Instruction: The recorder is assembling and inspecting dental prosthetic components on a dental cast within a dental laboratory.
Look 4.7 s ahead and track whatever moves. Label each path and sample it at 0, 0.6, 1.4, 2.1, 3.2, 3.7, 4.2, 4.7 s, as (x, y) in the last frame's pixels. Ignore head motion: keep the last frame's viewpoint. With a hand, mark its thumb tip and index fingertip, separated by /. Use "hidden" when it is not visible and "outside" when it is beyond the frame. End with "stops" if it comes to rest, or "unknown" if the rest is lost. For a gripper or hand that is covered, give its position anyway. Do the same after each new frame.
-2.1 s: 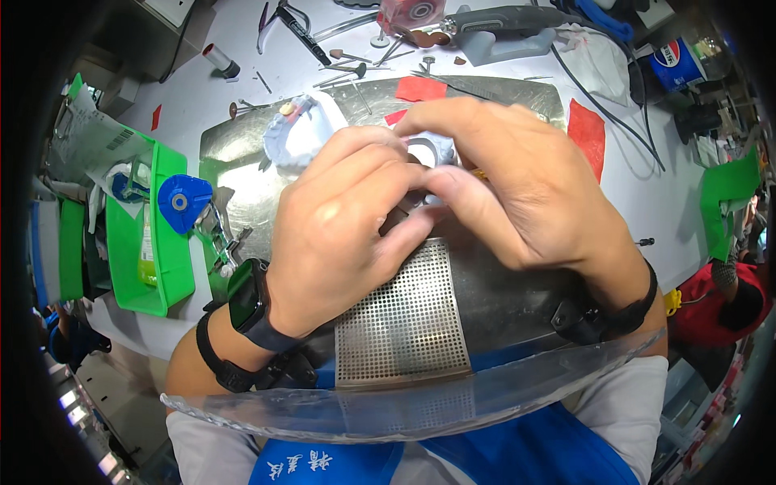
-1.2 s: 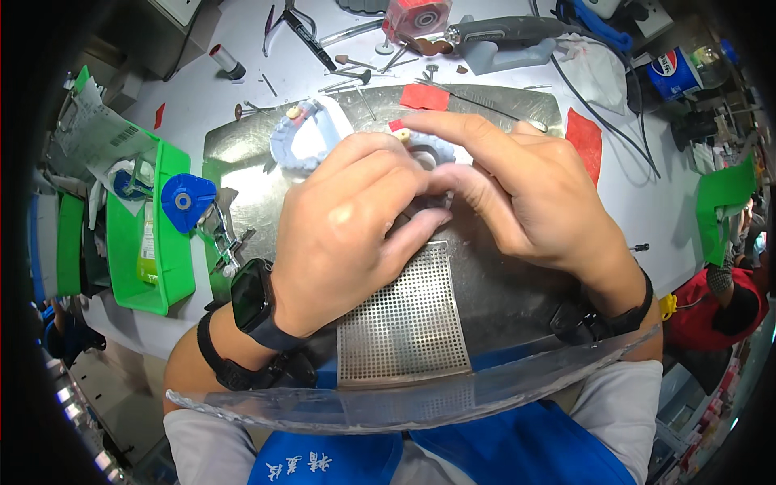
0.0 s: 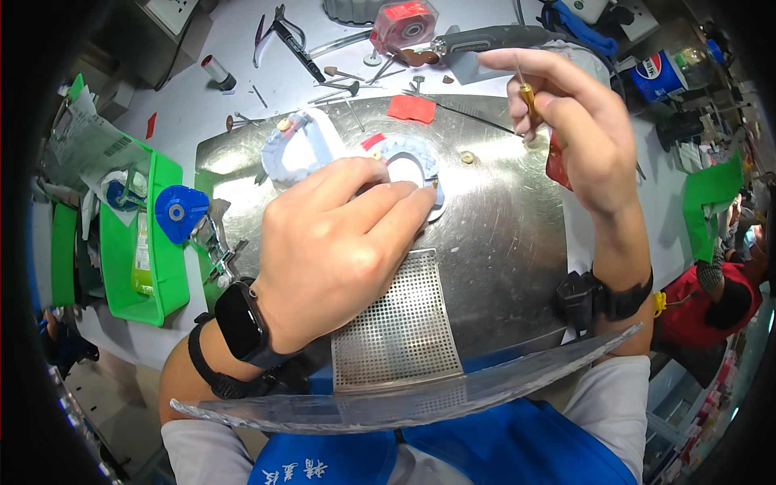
blue dental cast on white base: (406, 177) (398, 184) (411, 198) (413, 200) (405, 187) (407, 205) (403, 202) (396, 204)
small gold-handled screwdriver: (527, 95) (532, 142) (510, 149) (517, 154) (524, 151) (501, 173) (503, 160) (446, 192)
single ivory dental crown: (467, 158) (467, 158) (438, 168) (439, 165) (439, 199) (419, 224) stops
ivory dental bridge: (377, 156) (382, 181) (388, 210) (389, 211) (388, 153) (401, 159) (377, 155) hidden
pink artificial gum piece: hidden (366, 205) (394, 224) (395, 224) (382, 168) (388, 169) (393, 170) (376, 171)
small metal implant abutment: hidden hidden hidden hidden hidden hidden (403, 163) (382, 165)
left hand: (404, 219)/(425, 196) (393, 231)/(386, 147) (398, 242)/(392, 153) (397, 241)/(393, 155) (383, 202)/(400, 129) (385, 174)/(394, 150) (361, 176)/(368, 154) (379, 264)/(382, 244)
right hand: (528, 104)/(484, 71) (488, 153)/(485, 137) (450, 173)/(435, 157) (455, 167)/(448, 155) (472, 153)/(453, 134) (442, 199)/(438, 182) (436, 177)/(436, 156) (401, 180)/(407, 160)

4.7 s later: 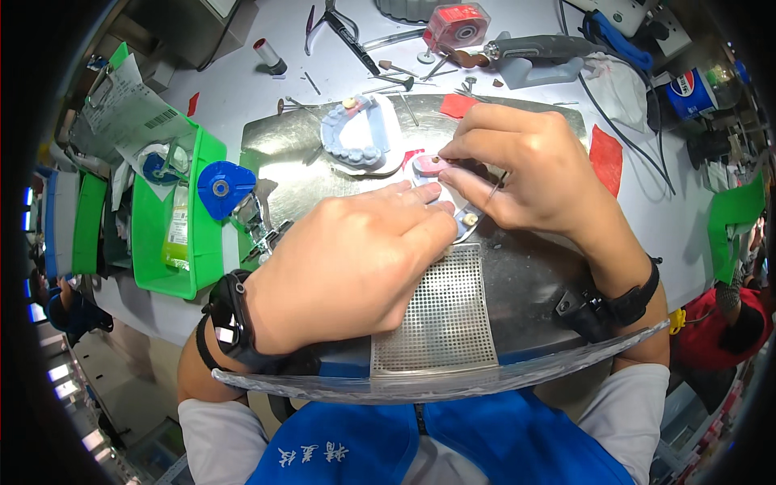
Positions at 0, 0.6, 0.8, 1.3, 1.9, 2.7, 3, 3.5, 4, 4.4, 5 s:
small gold-handled screwdriver: (495, 190) (471, 174) (460, 171) (469, 192) (502, 170) (494, 163) (497, 162) (481, 155) (489, 150) hidden hidden
pink artificial gum piece: (428, 165) (429, 165) (428, 167) (435, 163) (445, 158) (444, 153) (446, 157) (430, 162) (424, 163) (428, 160) (431, 165)
left hand: (426, 255)/(431, 235) (413, 263)/(424, 244) (419, 270)/(420, 252) (419, 274)/(430, 249) (432, 266)/(438, 241) (427, 267)/(430, 246) (431, 266)/(434, 245) (428, 264)/(435, 241) (430, 266)/(434, 242) (431, 263)/(438, 239) (425, 268)/(427, 249)
right hand: (453, 175)/(459, 157) (455, 167)/(445, 144) (458, 169)/(456, 148) (458, 169)/(456, 159) (471, 179)/(476, 153) (477, 175)/(471, 150) (469, 174)/(465, 152) (452, 174)/(449, 153) (446, 174)/(440, 153) (450, 171)/(448, 157) (460, 167)/(463, 156)

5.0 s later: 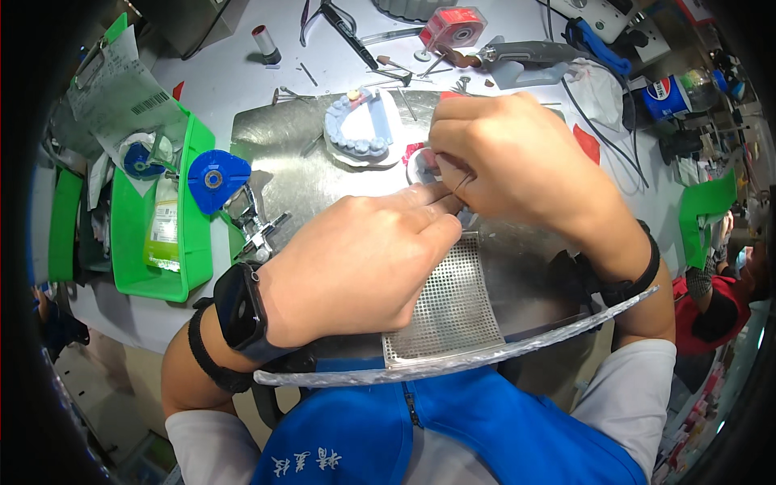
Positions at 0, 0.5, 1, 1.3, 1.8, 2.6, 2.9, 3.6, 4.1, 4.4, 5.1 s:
blue dental cast on white base: (436, 182) (449, 188) (453, 188) (449, 190) (450, 191) (466, 200) (460, 186) (454, 191) stops
small gold-handled screwdriver: hidden hidden (500, 115) (486, 116) (470, 114) (499, 124) (491, 124) (471, 124) (476, 114) (471, 121) (470, 124)
left hand: (424, 260)/(425, 240) (386, 195)/(388, 184) (437, 183)/(439, 156) (436, 175)/(437, 149) (437, 173)/(431, 152) (448, 178)/(449, 156) (451, 168)/(441, 157) (441, 170)/(438, 150) (439, 177)/(435, 157) stops
right hand: (455, 162)/(458, 152) (508, 123)/(490, 103) (481, 133)/(476, 125) (471, 130)/(466, 123) (456, 128)/(453, 122) (473, 138)/(472, 130) (473, 126)/(457, 101) (473, 131)/(452, 85) (466, 132)/(447, 83) (472, 130)/(448, 90) (471, 133)/(451, 104)

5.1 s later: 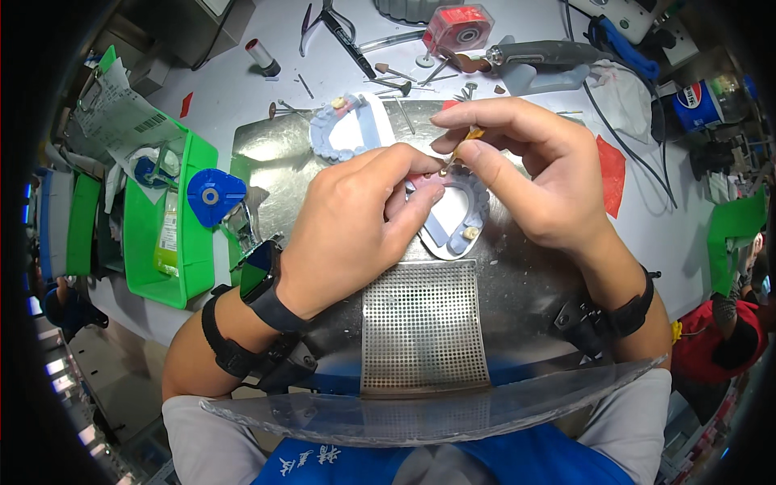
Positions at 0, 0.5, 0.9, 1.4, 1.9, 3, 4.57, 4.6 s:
small gold-handled screwdriver: (470, 137) (473, 137) (474, 136) (479, 129) (474, 143) (488, 162) (496, 165) (496, 163)
small metal implant abutment: (444, 172) (447, 173) (447, 171) (447, 173) (444, 172) (460, 200) hidden hidden
right hand: (472, 147)/(449, 115) (470, 148)/(449, 105) (468, 148)/(441, 103) (468, 152)/(445, 103) (463, 168)/(452, 139) (473, 194)/(462, 160) (485, 192)/(466, 156) (484, 191)/(465, 155)

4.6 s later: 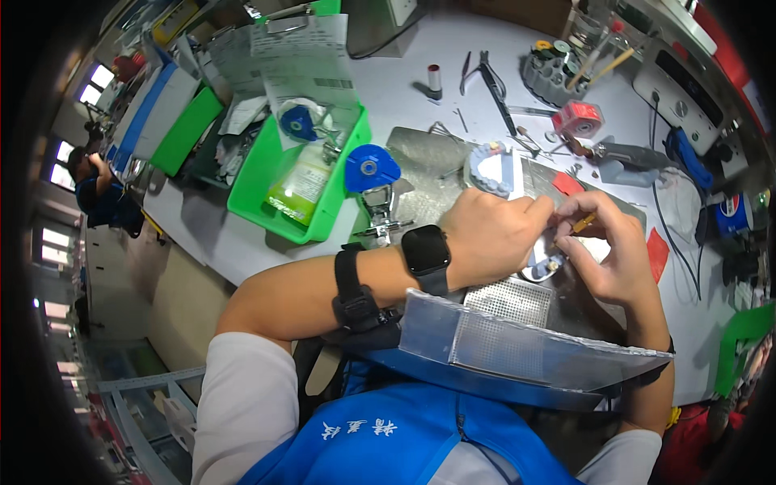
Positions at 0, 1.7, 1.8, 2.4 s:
small gold-handled screwdriver: (582, 223) (590, 210) (590, 209) hidden
right hand: (568, 242)/(565, 212) (568, 224)/(576, 193) (567, 224)/(575, 194) (558, 230)/(563, 211)

